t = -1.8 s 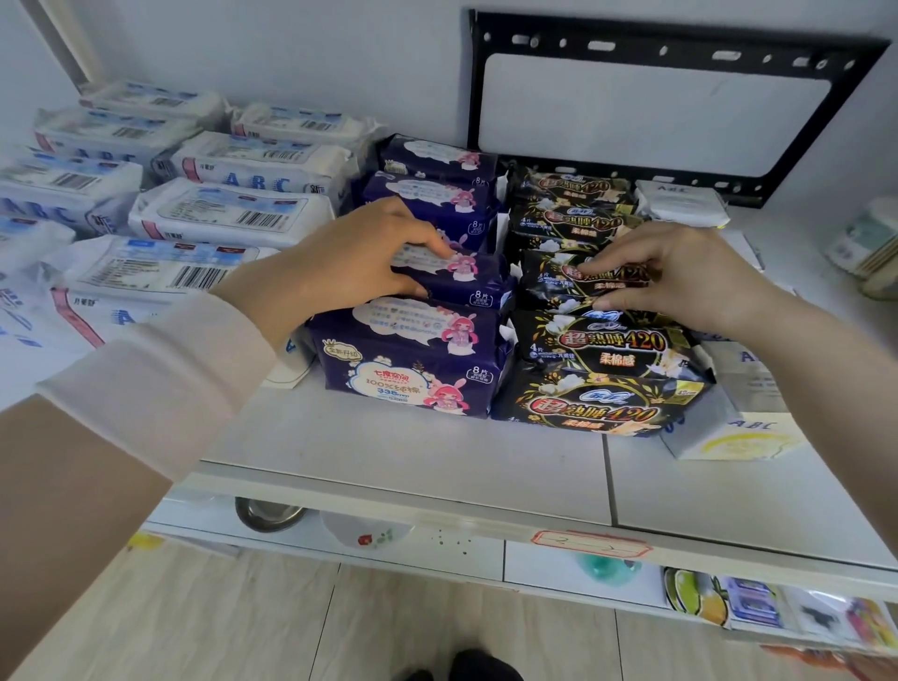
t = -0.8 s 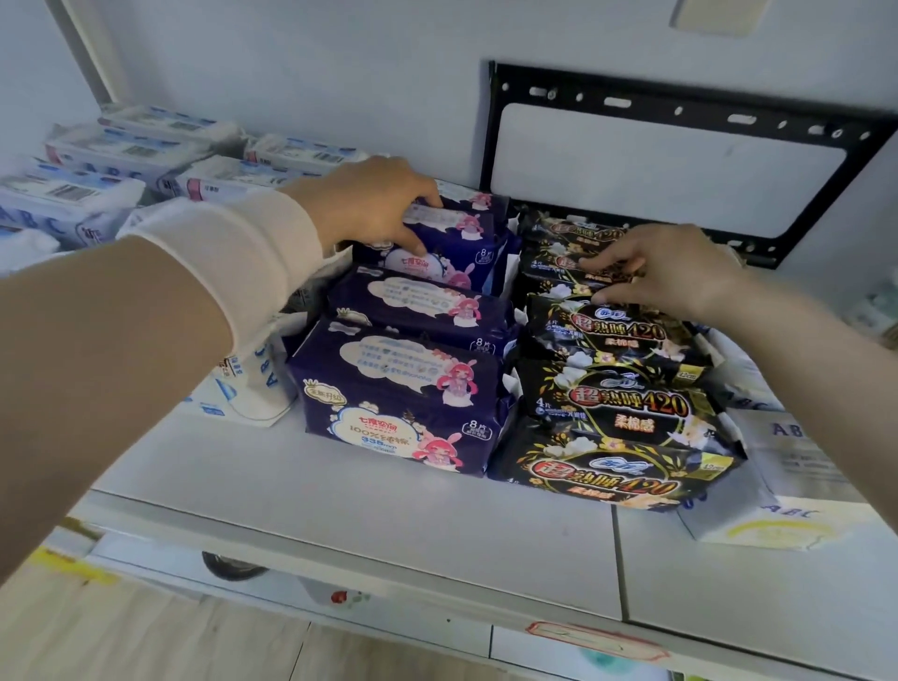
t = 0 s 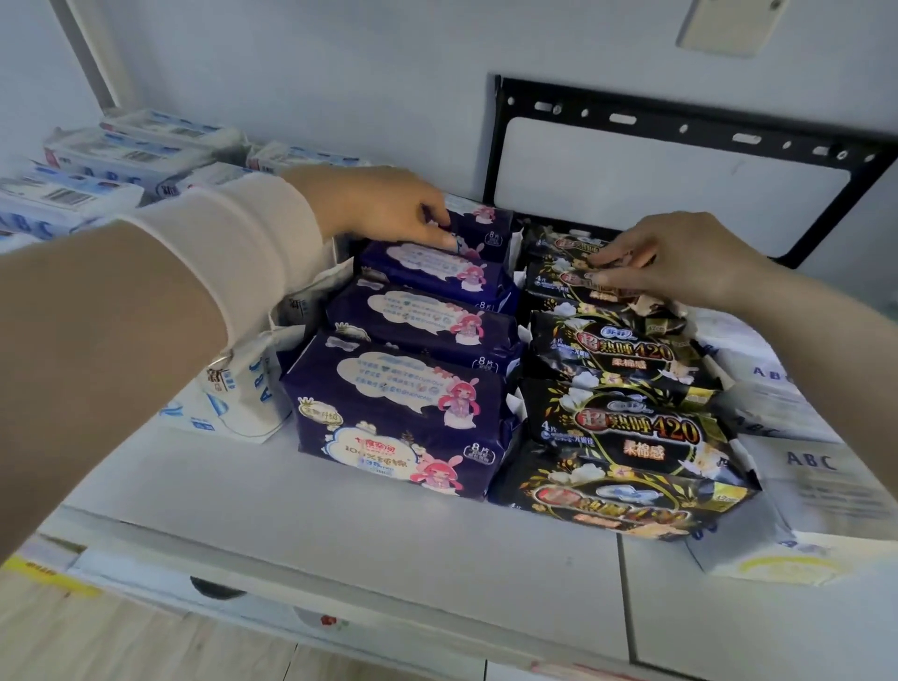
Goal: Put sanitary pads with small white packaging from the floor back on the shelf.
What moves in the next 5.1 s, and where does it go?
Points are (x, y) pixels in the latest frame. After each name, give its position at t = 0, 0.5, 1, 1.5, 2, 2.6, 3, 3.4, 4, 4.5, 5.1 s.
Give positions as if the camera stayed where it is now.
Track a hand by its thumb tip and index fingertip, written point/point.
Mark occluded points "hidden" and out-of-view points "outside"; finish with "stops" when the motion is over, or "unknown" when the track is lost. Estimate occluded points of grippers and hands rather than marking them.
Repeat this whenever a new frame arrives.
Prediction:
purple sanitary pad pack: (470, 222) (461, 226) (456, 233) (469, 235) (452, 231) stops
left hand: (455, 239)/(448, 217) (445, 245)/(466, 197) (440, 246)/(461, 203) (443, 251)/(459, 211) (493, 250)/(476, 213) (505, 269)/(483, 219) (500, 276)/(474, 226) (488, 344)/(465, 285) (230, 235)/(232, 195) outside (40, 337)/(100, 237)
right hand: (587, 279)/(583, 260) (563, 264)/(555, 241) (564, 261)/(557, 241) (562, 260)/(553, 244) (557, 263)/(579, 237) (548, 284)/(571, 246) (549, 295)/(571, 257) (559, 362)/(590, 313) (443, 333)/(482, 272) (118, 250)/(203, 208) (200, 248)/(231, 227)

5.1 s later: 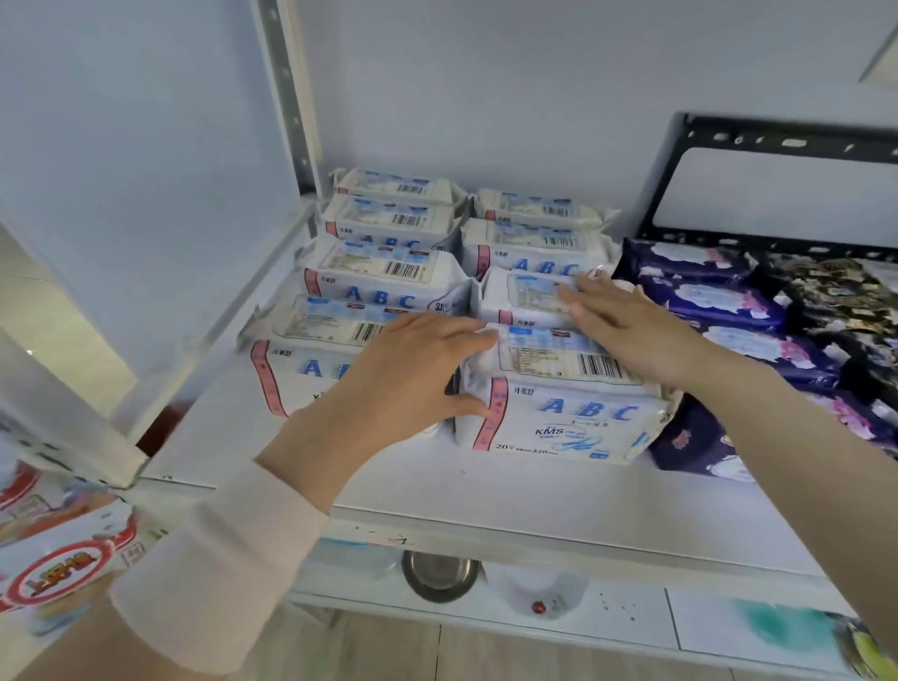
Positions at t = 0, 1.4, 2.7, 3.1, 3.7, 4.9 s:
large white ABC pad pack: (323, 358) (411, 352) (411, 352) (350, 358) (358, 361) (377, 363)
left hand: (496, 400)/(509, 310) (511, 190)/(489, 196) (402, 163)/(381, 176) (217, 239)/(272, 258) (266, 267)/(334, 272) (300, 174)/(346, 204)
right hand: (565, 307)/(550, 282) (556, 313)/(552, 277) (557, 313)/(552, 276) (511, 305)/(521, 268) (510, 311)/(514, 273) (522, 202)/(541, 177)

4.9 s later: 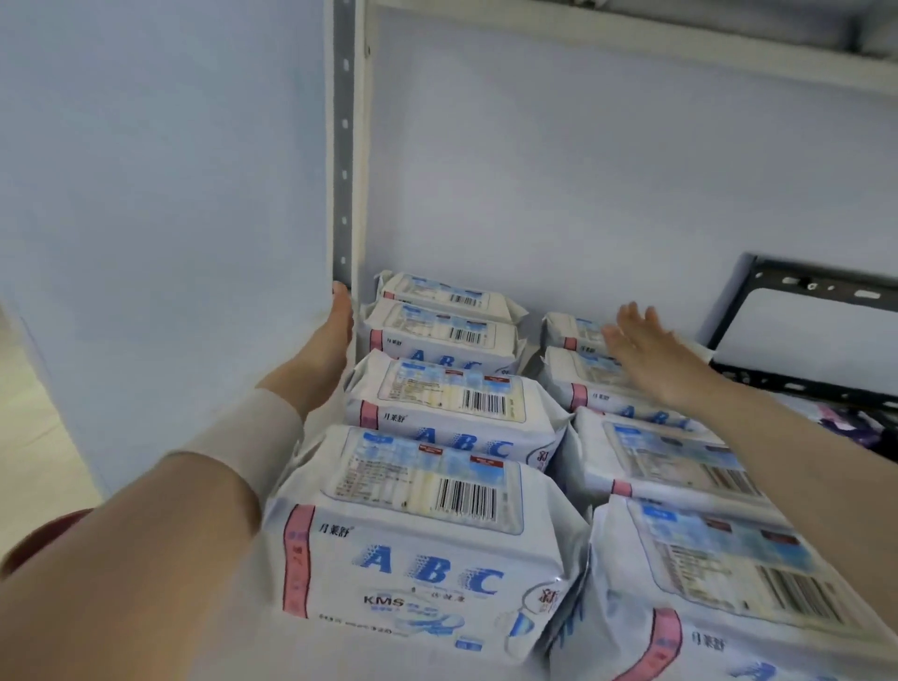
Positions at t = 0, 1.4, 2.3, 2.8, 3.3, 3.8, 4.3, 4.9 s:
large white ABC pad pack: (442, 338) (442, 338) (442, 338) (450, 342) (458, 344) stops
large white ABC pad pack: (446, 298) (449, 302) (461, 308) stops
left hand: (350, 274)/(390, 310) (382, 268)/(413, 309) (395, 274)/(423, 311) unknown
right hand: (600, 329)/(615, 303) (508, 295)/(514, 322) (582, 350)/(591, 325) (582, 351)/(589, 327) (582, 349)/(591, 326) (597, 385)/(605, 356) (588, 411)/(598, 371) (587, 413)/(600, 371)

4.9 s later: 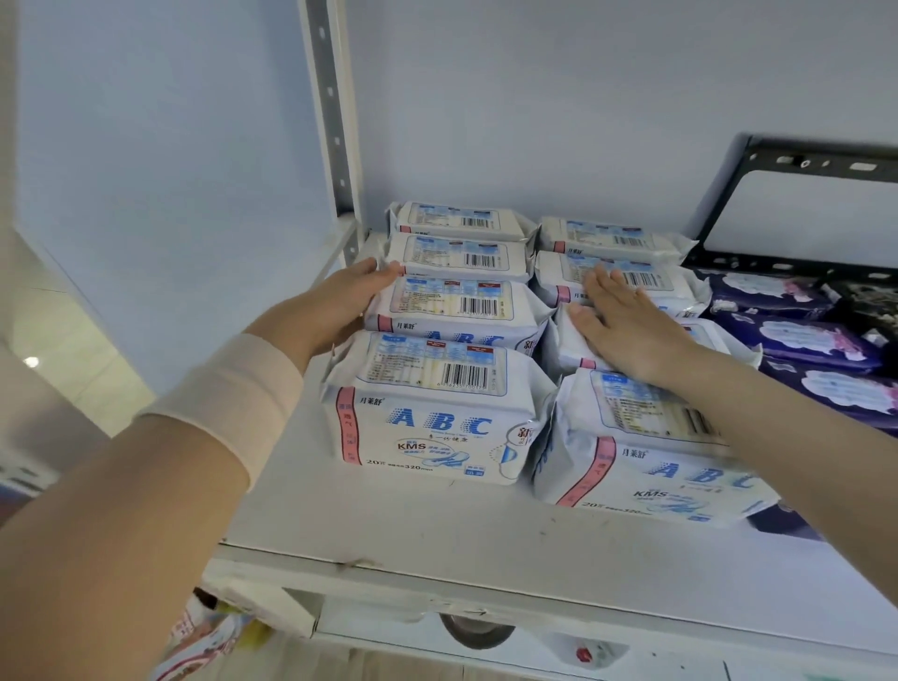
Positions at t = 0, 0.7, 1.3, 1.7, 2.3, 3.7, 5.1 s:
large white ABC pad pack: (438, 404) (452, 409) (435, 421) (439, 428) (427, 422) stops
large white ABC pad pack: (456, 309) (458, 313) (458, 313) (458, 313) (472, 314) (455, 327) (445, 328)
left hand: (407, 267)/(414, 274) (469, 448)/(488, 350) (462, 453)/(488, 342) (468, 464)/(495, 353) (488, 349)/(484, 293) (480, 350)/(480, 295) (484, 287)/(475, 236)
right hand: (568, 306)/(583, 270) (580, 370)/(583, 316) (578, 371)/(587, 316) (578, 372)/(587, 317) (598, 342)/(603, 298) (591, 344)/(600, 300) (581, 275)/(581, 255)

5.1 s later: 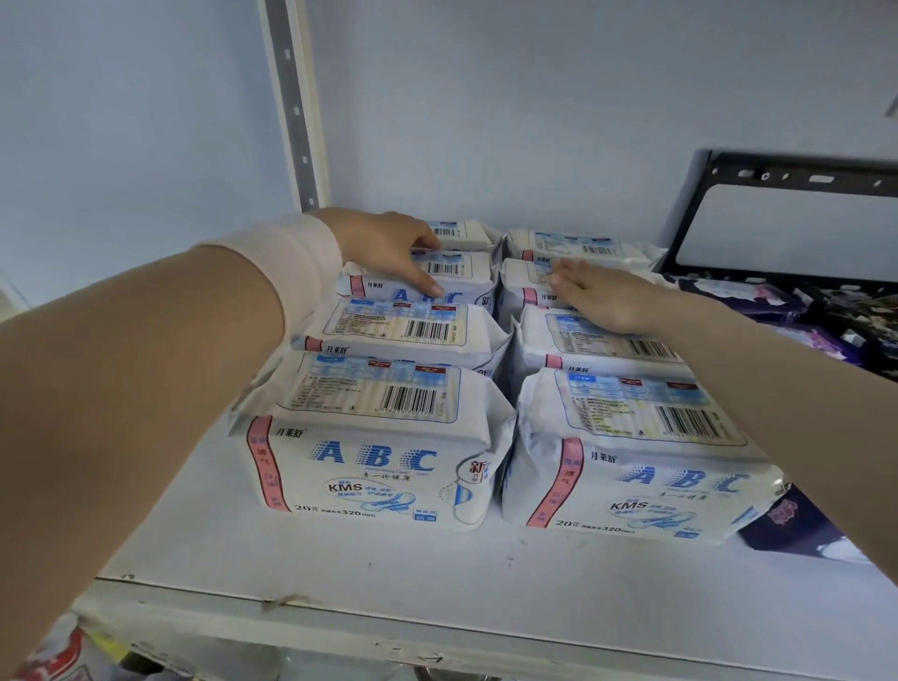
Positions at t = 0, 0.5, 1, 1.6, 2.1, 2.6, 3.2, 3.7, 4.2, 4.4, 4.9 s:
large white ABC pad pack: (446, 233) (446, 233) (446, 233) (446, 233) (445, 244) (446, 241) (438, 247) (437, 248) (439, 248) (440, 249) (432, 244)
left hand: (448, 293)/(440, 245) (448, 293)/(442, 250) (446, 296)/(444, 252) (452, 278)/(445, 259) (467, 246)/(451, 208) (451, 255)/(439, 218) (445, 259)/(445, 228) (455, 255)/(447, 230) (455, 257)/(449, 234) (456, 259)/(448, 236) (468, 254)/(439, 226)
right hand: (547, 278)/(549, 262) (547, 271)/(548, 270) (562, 280)/(560, 283) (558, 282)/(554, 276) (551, 226)/(554, 210) (542, 247)/(547, 238) (550, 242)/(551, 242) (567, 254)/(558, 248) (553, 255)/(542, 248) (552, 256)/(542, 250) (532, 255)/(544, 236)

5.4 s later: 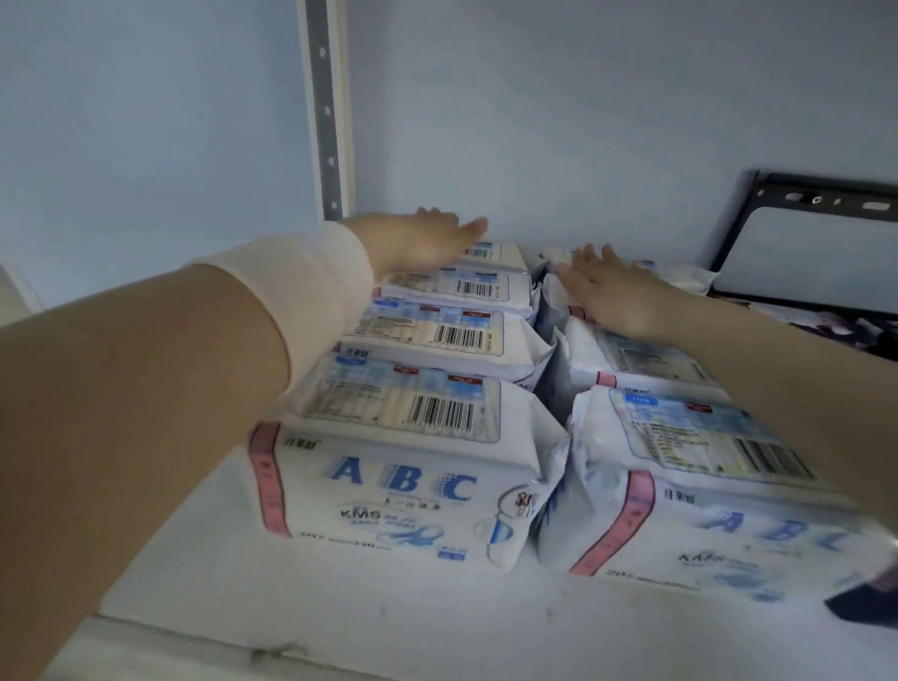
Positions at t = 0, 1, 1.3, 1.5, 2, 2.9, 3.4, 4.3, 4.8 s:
right hand: (560, 270)/(570, 251) (504, 313)/(525, 285) (522, 292)/(536, 268) (586, 332)/(598, 296) (589, 363)/(601, 323) outside outside outside outside

